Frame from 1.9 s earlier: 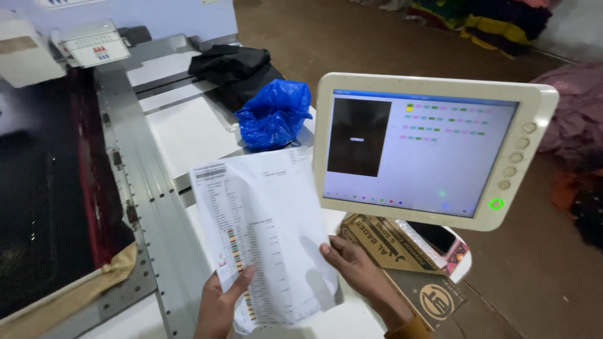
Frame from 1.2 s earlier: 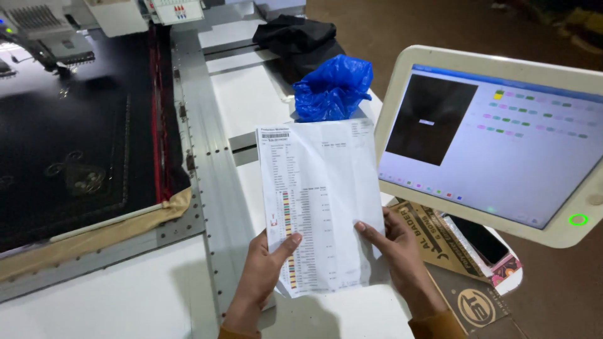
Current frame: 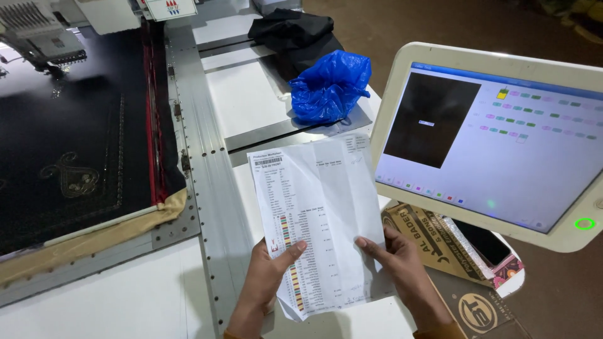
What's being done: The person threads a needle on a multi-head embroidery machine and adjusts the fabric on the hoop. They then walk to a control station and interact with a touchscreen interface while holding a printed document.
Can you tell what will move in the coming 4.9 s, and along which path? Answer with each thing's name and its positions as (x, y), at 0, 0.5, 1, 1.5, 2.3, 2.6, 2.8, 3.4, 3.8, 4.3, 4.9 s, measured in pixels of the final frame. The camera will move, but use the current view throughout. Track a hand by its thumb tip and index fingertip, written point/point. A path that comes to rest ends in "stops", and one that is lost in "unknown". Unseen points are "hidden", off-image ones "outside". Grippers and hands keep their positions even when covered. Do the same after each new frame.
printed white worksheet papers: (320, 226) (325, 227) (303, 215) (299, 213) (300, 213) (303, 214) (308, 217) (316, 222) (315, 223) (314, 220) (319, 225)
left hand: (305, 243)/(302, 231) (308, 250)/(307, 237) (292, 241)/(291, 232) (288, 239)/(286, 231) (288, 241)/(286, 230) (289, 240)/(288, 230) (293, 240)/(290, 230) (297, 247)/(297, 236) (296, 244)/(297, 237) (292, 240)/(292, 235) (298, 244)/(299, 239)
right hand: (360, 243)/(359, 230) (361, 241)/(362, 228) (395, 227)/(408, 198) (380, 220)/(394, 192) (393, 218)/(410, 188) (392, 219)/(397, 194) (378, 224)/(358, 226) (359, 242)/(355, 233) (357, 242)/(353, 234) (352, 239)/(350, 230) (358, 243)/(356, 238)

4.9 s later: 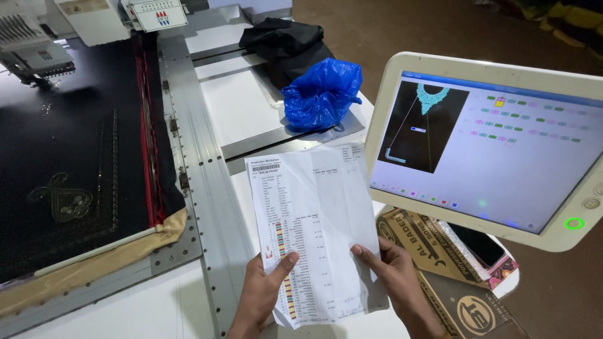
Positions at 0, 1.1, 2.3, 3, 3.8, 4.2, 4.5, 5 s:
printed white worksheet papers: (316, 233) (324, 236) (324, 236) (326, 238) (323, 232) (315, 227) (309, 224) (295, 217)
left hand: (296, 253)/(297, 247) (306, 254)/(305, 247) (304, 255)/(307, 249) (307, 255)/(310, 248) (305, 254)/(304, 244) (300, 249)/(294, 241) (295, 249)/(288, 243) (286, 245)/(280, 244)
right hand: (356, 249)/(353, 244) (368, 252)/(361, 243) (366, 252)/(359, 244) (368, 252)/(363, 243) (396, 254)/(390, 246) (492, 244)/(517, 224) (501, 244)/(530, 223) (459, 246)/(482, 223)

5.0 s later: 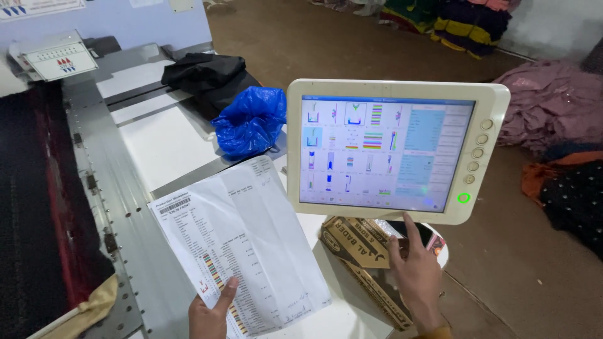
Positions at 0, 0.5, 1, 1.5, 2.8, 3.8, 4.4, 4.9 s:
printed white worksheet papers: (241, 248) (234, 250) (231, 251) (224, 253) (252, 258) (237, 260) (221, 258) (226, 257)
left hand: (235, 279)/(230, 279) (228, 280)/(221, 280) (222, 280)/(215, 281) (215, 280)/(209, 287) (235, 284)/(233, 280) (229, 295)/(230, 284) (218, 297)/(217, 284) (219, 294)/(218, 284)
right hand: (393, 239)/(407, 214) (344, 225)/(349, 217) (306, 169)/(320, 136) (297, 216)/(300, 206) (297, 259)/(293, 263) (309, 247)/(304, 237) (313, 235)/(315, 207) (312, 226)/(314, 201)

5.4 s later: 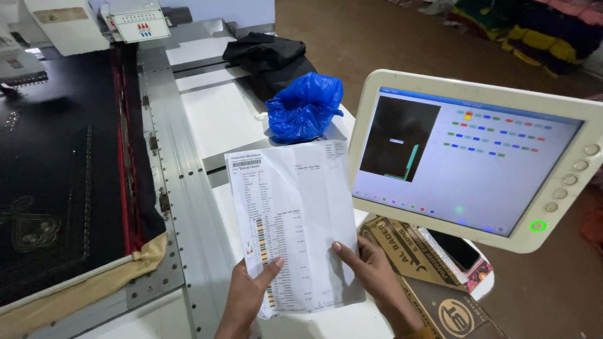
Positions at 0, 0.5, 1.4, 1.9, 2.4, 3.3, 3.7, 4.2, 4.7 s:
printed white worksheet papers: (296, 228) (310, 227) (309, 227) (310, 224) (316, 227) (295, 219) (302, 220) (316, 233) (310, 242)
left hand: (281, 257)/(276, 249) (293, 253)/(292, 241) (293, 256)/(291, 244) (296, 260)/(295, 247) (301, 263)/(298, 252) (285, 257)/(277, 245) (288, 256)/(285, 246) (288, 252)/(288, 239) (279, 247)/(282, 235)
right hand: (336, 246)/(332, 242) (348, 248)/(343, 246) (348, 249)/(343, 246) (356, 247)/(352, 244) (365, 253)/(361, 254) (408, 234)/(424, 207) (391, 237)/(388, 222) (359, 249)/(352, 246) (357, 254)/(349, 252)

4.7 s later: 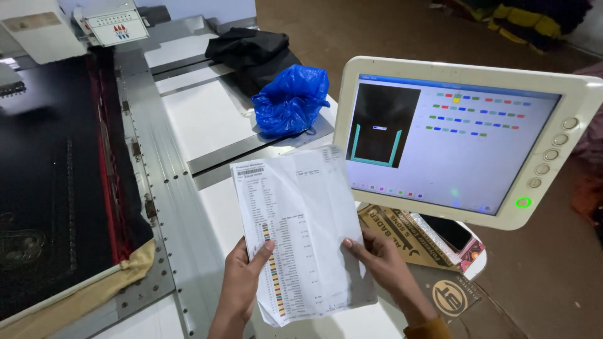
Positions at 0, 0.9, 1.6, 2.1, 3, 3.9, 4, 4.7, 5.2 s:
printed white worksheet papers: (302, 235) (298, 243) (278, 238) (277, 241) (290, 242) (301, 234) (302, 234) (316, 228) (296, 221)
left hand: (271, 242)/(274, 231) (278, 247)/(275, 234) (261, 246)/(260, 240) (259, 250)/(256, 245) (269, 248)/(267, 236) (278, 253)/(279, 241) (279, 253)/(280, 241) (296, 255)/(299, 242) (282, 249)/(282, 239)
right hand: (350, 243)/(343, 242) (346, 240)/(341, 240) (345, 224)/(346, 190) (346, 221)/(349, 182) (330, 238)/(327, 231) (340, 242)/(334, 233) (340, 242)/(335, 233) (352, 238)/(349, 228) (399, 230)/(410, 207)

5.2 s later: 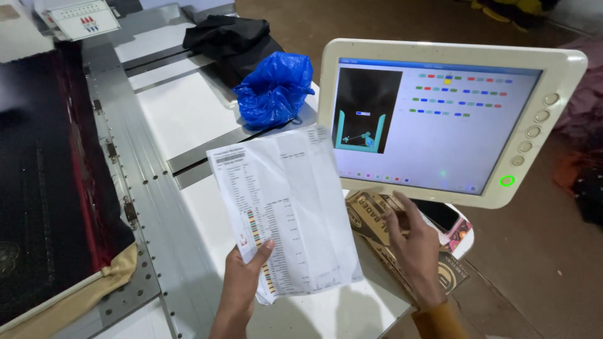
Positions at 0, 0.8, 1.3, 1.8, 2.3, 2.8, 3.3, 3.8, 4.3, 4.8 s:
printed white worksheet papers: (284, 213) (280, 212) (280, 216) (275, 214) (276, 214) (278, 213) (275, 212) (268, 209) (266, 208) (262, 208)
left hand: (271, 242)/(271, 232) (270, 242)/(270, 233) (265, 244)/(264, 231) (264, 249)/(262, 237) (264, 248)/(264, 234) (267, 250)/(266, 236) (263, 248)/(261, 236) (259, 244)/(257, 232) (258, 243)/(255, 233) (254, 244)/(251, 233)
right hand: (388, 216)/(398, 192) (371, 215)/(367, 206) (328, 225)/(322, 227) (319, 229)/(320, 214) (319, 230)/(318, 217) (321, 228)/(321, 215) (327, 229)/(325, 227) (364, 218)/(360, 210) (374, 216)/(387, 187) (354, 209)/(364, 177)

